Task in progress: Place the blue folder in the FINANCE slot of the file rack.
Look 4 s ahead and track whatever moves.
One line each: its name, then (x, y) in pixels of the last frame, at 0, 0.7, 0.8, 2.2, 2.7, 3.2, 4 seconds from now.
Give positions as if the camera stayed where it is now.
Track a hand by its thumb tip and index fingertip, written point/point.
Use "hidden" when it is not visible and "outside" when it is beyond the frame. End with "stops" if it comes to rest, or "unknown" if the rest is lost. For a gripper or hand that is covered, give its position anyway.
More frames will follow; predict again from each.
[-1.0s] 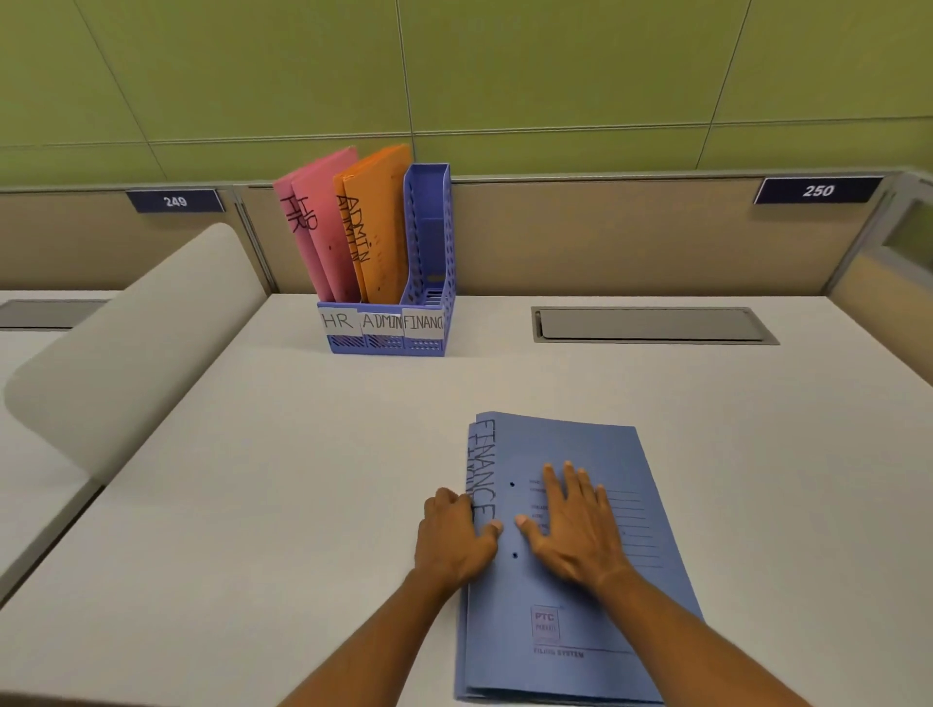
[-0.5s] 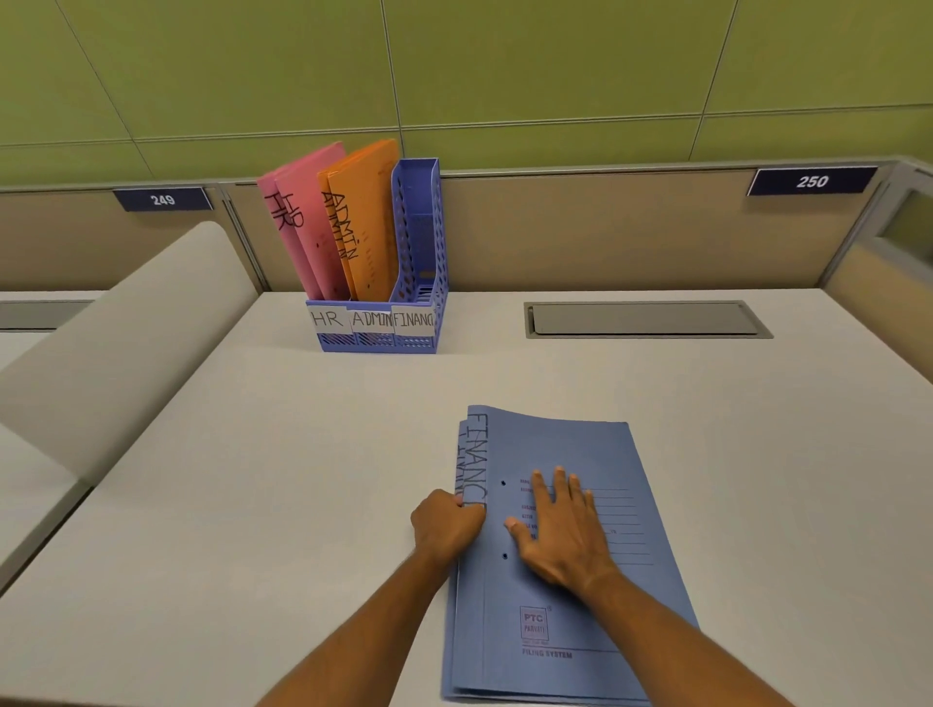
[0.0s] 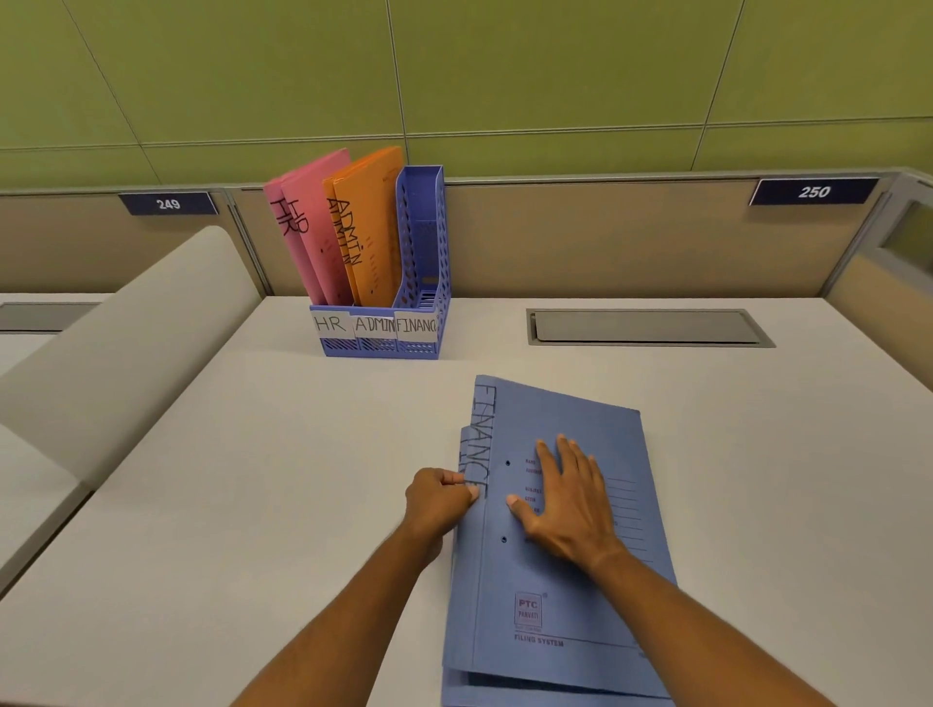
blue FINANCE folder: (557, 536) (460, 358) (435, 328) (369, 171) (375, 175) (391, 216) (407, 229)
left hand: (474, 492)/(473, 489) (379, 346)/(376, 342) (359, 324)/(355, 320) (363, 233)/(343, 222) (371, 232)/(354, 222) (380, 254)/(365, 240) (392, 261)/(355, 206)
right hand: (513, 495)/(544, 435) (472, 279)/(494, 226) (464, 236)/(481, 182) (373, 66)/(363, 59) (372, 67)/(360, 60) (385, 125)/(375, 121) (413, 219)/(405, 156)

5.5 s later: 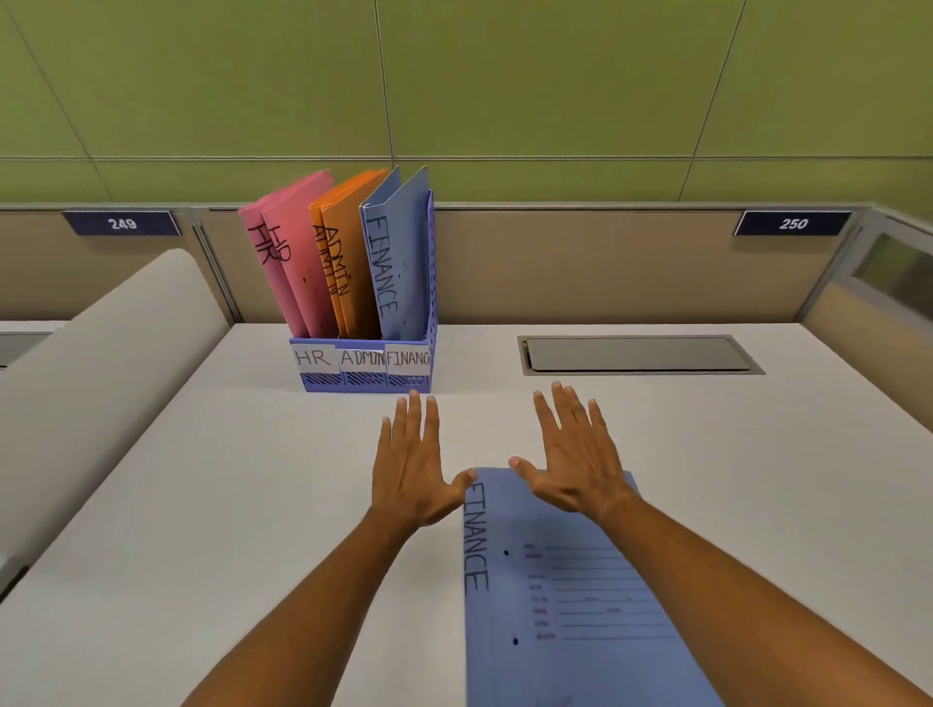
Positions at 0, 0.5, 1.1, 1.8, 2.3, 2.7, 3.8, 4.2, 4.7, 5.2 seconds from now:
blue FINANCE folder: (576, 598) (576, 598) (576, 598) (575, 592) (555, 477) (475, 370) (370, 219) (382, 191) (386, 219) (386, 221)
left hand: (485, 470)/(428, 400) (513, 578)/(450, 520) (497, 574)/(474, 576) (485, 540)/(482, 530) (458, 450)/(456, 442) (388, 386)/(381, 372) (358, 275)/(341, 260) (375, 253)/(360, 240) (382, 270)/(364, 254) (394, 274)/(366, 254)
right hand: (514, 458)/(541, 393) (561, 570)/(572, 487) (563, 603)/(569, 520) (568, 575)/(572, 488) (551, 453)/(568, 380) (520, 296)/(544, 230) (392, 110)/(390, 91) (403, 94)/(402, 73) (406, 133)/(392, 107) (378, 189)/(362, 141)

